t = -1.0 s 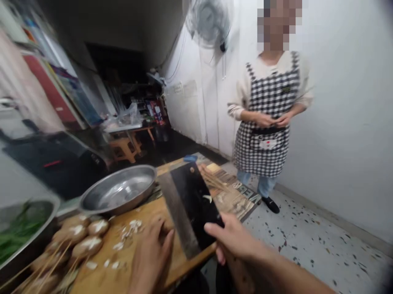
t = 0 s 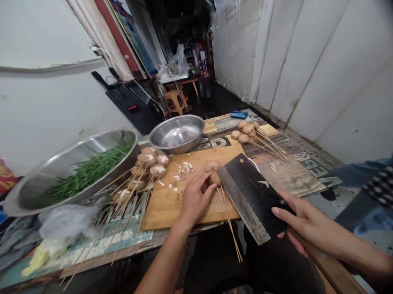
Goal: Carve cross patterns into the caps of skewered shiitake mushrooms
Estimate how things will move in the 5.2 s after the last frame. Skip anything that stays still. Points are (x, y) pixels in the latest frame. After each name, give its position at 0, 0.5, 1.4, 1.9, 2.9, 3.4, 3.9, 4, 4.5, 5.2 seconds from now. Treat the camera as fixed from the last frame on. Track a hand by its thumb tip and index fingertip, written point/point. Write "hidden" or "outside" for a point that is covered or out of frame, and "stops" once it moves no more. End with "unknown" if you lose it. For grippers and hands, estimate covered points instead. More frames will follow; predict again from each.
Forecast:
cleaver with dark blade and wooden handle: (253, 198) (253, 200) (248, 196) (249, 191) (245, 205) (239, 200) (234, 196) (236, 189) (264, 195) (258, 191)
left hand: (214, 183)/(213, 174) (214, 184)/(213, 174) (214, 184)/(213, 174) (215, 184)/(217, 175) (219, 191)/(222, 186) (221, 190)/(225, 188) (223, 191)/(226, 191) (225, 191)/(227, 189) (222, 189)/(225, 183) (222, 188)/(225, 184)
right hand: (266, 208)/(266, 191) (268, 209)/(269, 193) (260, 203)/(258, 193) (263, 202)/(256, 191) (302, 248)/(271, 220) unknown

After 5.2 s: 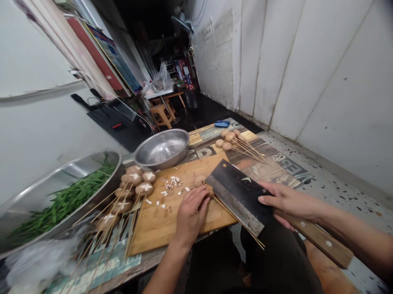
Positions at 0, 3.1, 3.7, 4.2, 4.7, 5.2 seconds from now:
cleaver with dark blade and wooden handle: (241, 195) (253, 200) (254, 203) (251, 199) (248, 189) (233, 208)
skewer with two shiitake mushrooms: (205, 186) (215, 189) stops
left hand: (208, 197)/(211, 193) (215, 194)/(213, 184) (216, 193)/(215, 186) (216, 192)/(217, 186) (218, 193)/(216, 185) (220, 200)/(223, 192)
right hand: (256, 200)/(247, 191) (268, 208)/(265, 191) (267, 212)/(262, 193) (263, 206)/(260, 194) (275, 209)/(263, 195) (282, 240)/(254, 218)

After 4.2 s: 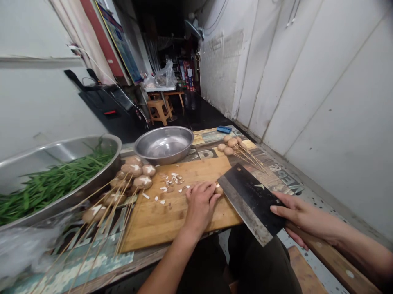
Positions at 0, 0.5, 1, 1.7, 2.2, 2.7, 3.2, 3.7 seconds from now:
cleaver with dark blade and wooden handle: (252, 203) (252, 192) (236, 210) (236, 208) (235, 209) (230, 206) (253, 193) (254, 202)
left hand: (218, 194)/(219, 188) (220, 194)/(218, 187) (222, 201)/(226, 194) (222, 203)/(226, 192) (222, 201)/(225, 193) (225, 202)/(228, 193) (217, 199)/(220, 190) (216, 199)/(220, 191)
right hand: (266, 209)/(260, 199) (278, 213)/(265, 200) (282, 242)/(257, 220) (285, 242)/(257, 220) (283, 244)/(256, 221) (269, 241)/(246, 217) (277, 209)/(262, 197) (270, 209)/(260, 199)

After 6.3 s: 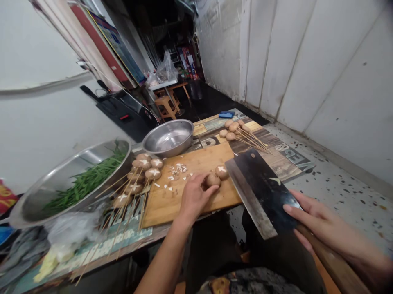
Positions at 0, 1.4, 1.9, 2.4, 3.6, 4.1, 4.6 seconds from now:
cleaver with dark blade and wooden handle: (259, 193) (249, 190) (246, 181) (232, 201) (226, 196) (253, 182) (252, 187)
left hand: (214, 186)/(211, 176) (214, 185)/(213, 177) (215, 186)/(213, 176) (214, 193)/(215, 188) (216, 190)/(220, 190) (223, 190)/(216, 181) (216, 189)/(214, 181)
right hand: (280, 207)/(274, 190) (263, 196)/(257, 183) (261, 186)/(254, 180) (284, 237)/(252, 211) (268, 222)/(243, 202) (271, 186)/(260, 176) (269, 188)/(259, 172)

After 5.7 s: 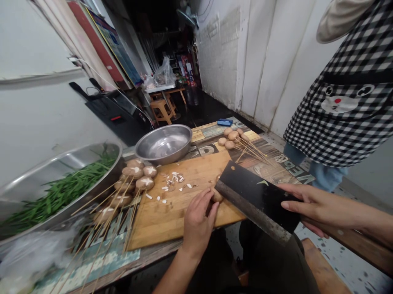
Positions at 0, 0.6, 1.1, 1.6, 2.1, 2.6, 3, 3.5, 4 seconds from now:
cleaver with dark blade and wooden handle: (258, 199) (258, 200) (256, 200) (253, 197) (254, 199) (263, 197) (264, 215) (266, 225) (262, 225)
left hand: (215, 201)/(214, 193) (216, 201)/(214, 193) (215, 201)/(215, 193) (215, 201)/(214, 191) (208, 194)/(216, 186) (208, 195)/(210, 182) (224, 208)/(219, 193) (223, 207)/(221, 196) (222, 207)/(222, 196)
right hand: (279, 203)/(264, 188) (280, 205)/(263, 192) (276, 204)/(259, 192) (271, 197)/(258, 184) (274, 199)/(258, 187) (284, 203)/(273, 186) (286, 225)/(282, 206) (290, 239)/(285, 218) (284, 233)/(279, 215)

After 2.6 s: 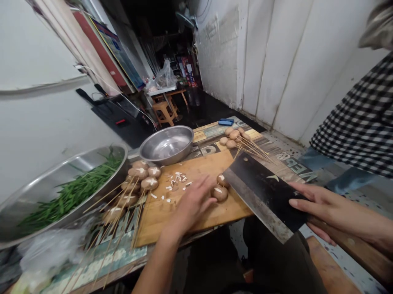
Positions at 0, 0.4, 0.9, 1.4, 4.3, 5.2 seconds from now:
cleaver with dark blade and wooden handle: (265, 195) (266, 213) (269, 223) (265, 223) (280, 211) (276, 209)
skewer with two shiitake mushrooms: (221, 189) (220, 192) (221, 193) (221, 193) (229, 193) (228, 192)
left hand: (211, 194)/(212, 181) (227, 206)/(221, 192) (225, 205)/(223, 195) (224, 205)/(225, 195) (231, 206)/(231, 196) (231, 206)/(231, 197)
right hand: (286, 200)/(275, 184) (288, 222)/(285, 204) (292, 236)/(288, 216) (286, 230)/(282, 213) (308, 218)/(291, 200) (301, 212)/(283, 198)

